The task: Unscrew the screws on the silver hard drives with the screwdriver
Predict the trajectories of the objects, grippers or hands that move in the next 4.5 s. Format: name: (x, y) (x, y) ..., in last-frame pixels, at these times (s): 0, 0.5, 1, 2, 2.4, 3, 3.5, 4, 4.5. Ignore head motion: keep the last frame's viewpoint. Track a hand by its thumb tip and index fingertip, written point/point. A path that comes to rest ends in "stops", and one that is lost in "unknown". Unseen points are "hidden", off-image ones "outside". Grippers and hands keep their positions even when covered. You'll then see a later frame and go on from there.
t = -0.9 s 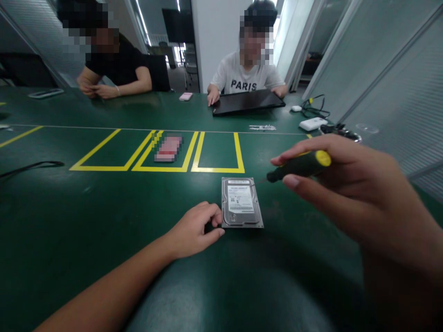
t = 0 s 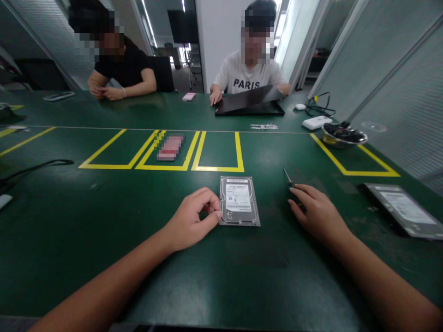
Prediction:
black and yellow screwdriver: (291, 187) (288, 187) (282, 183) stops
left hand: (217, 212)/(215, 215) (218, 186)/(217, 190) (228, 201)/(228, 202) (230, 199)/(230, 201) (230, 198)/(230, 200) (230, 198)/(230, 200) (241, 210)/(240, 202) (245, 218)/(248, 215) (237, 210)/(241, 207)
right hand: (290, 200)/(288, 190) (287, 200)/(284, 191) (296, 198)/(296, 187) (373, 216)/(371, 207) (381, 215)/(367, 208) (371, 204)/(370, 203) (261, 202)/(260, 208) (247, 215)/(249, 223) (257, 223)/(242, 210)

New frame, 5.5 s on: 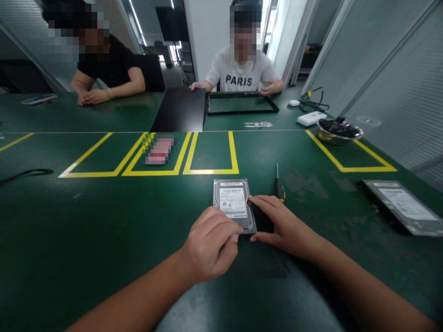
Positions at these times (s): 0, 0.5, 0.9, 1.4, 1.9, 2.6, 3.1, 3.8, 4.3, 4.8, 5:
black and yellow screwdriver: (279, 185) (279, 185) (279, 185) (279, 185) (279, 185) (279, 185) (279, 185) (278, 186) (281, 183) (301, 185) (305, 192)
left hand: (233, 236)/(243, 234) (239, 242)/(245, 245) (251, 247)/(255, 246) (252, 244)/(256, 245) (250, 235)/(253, 235) (250, 232)/(251, 233) stops
right hand: (253, 236)/(248, 198) (252, 237)/(245, 201) (253, 234)/(246, 201) (250, 233)/(244, 201) (247, 234)/(242, 201) (249, 232)/(240, 202) (250, 231)/(241, 202) (273, 194)/(275, 188) (280, 191)/(278, 189) (311, 179)/(299, 174) (311, 187)/(302, 181)

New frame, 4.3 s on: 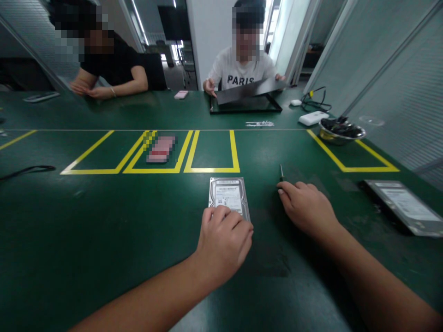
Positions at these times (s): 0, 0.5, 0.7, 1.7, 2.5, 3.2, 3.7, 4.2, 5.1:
black and yellow screwdriver: (282, 182) (303, 183) (308, 190) (291, 203) (273, 216) (270, 209) (273, 205) (273, 210) (273, 209)
right hand: (281, 190)/(279, 188) (313, 177)/(301, 172) (313, 185)/(304, 179) (288, 204)/(284, 194) (275, 230)/(267, 208) (287, 205)/(267, 210) (276, 209)/(275, 207) (288, 210)/(275, 217) (286, 209)/(277, 217)

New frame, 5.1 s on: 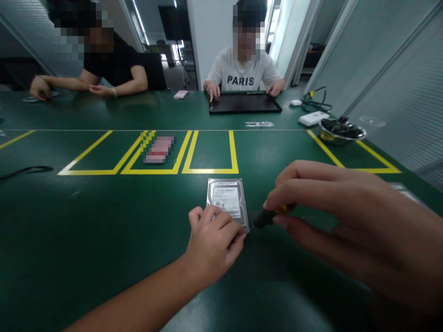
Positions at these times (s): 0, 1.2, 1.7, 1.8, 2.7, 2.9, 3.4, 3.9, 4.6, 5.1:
black and yellow screwdriver: (268, 216) (269, 210) (270, 211) (268, 212) (270, 215) (267, 217) (269, 212) (264, 206) (272, 197) (266, 196)
right hand: (283, 214)/(274, 222) (283, 212)/(271, 217) (280, 211)/(272, 215) (278, 212)/(272, 216) (280, 217)/(274, 218) (277, 218)/(277, 226) (277, 218)/(275, 220) (260, 219)/(255, 210) (279, 213)/(269, 211) (273, 208)/(259, 202)

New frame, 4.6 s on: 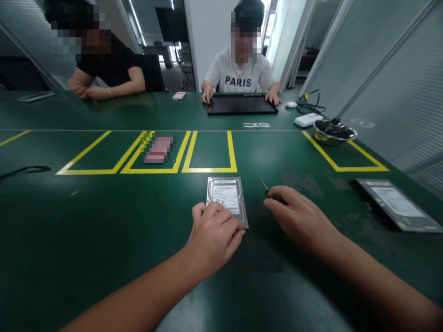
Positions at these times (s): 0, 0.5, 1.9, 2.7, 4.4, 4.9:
silver hard drive: (226, 200) (226, 200) (227, 197) (212, 199) (45, 199) (44, 196)
left hand: (242, 229)/(240, 230) (243, 227)/(240, 230) (255, 226)/(261, 190) (229, 222)/(243, 184) (67, 191)/(26, 171) unknown
right hand: (275, 207)/(266, 206) (270, 204)/(257, 198) (273, 206)/(256, 198) (276, 207)/(257, 196) (277, 210)/(258, 199) (272, 209)/(264, 198)

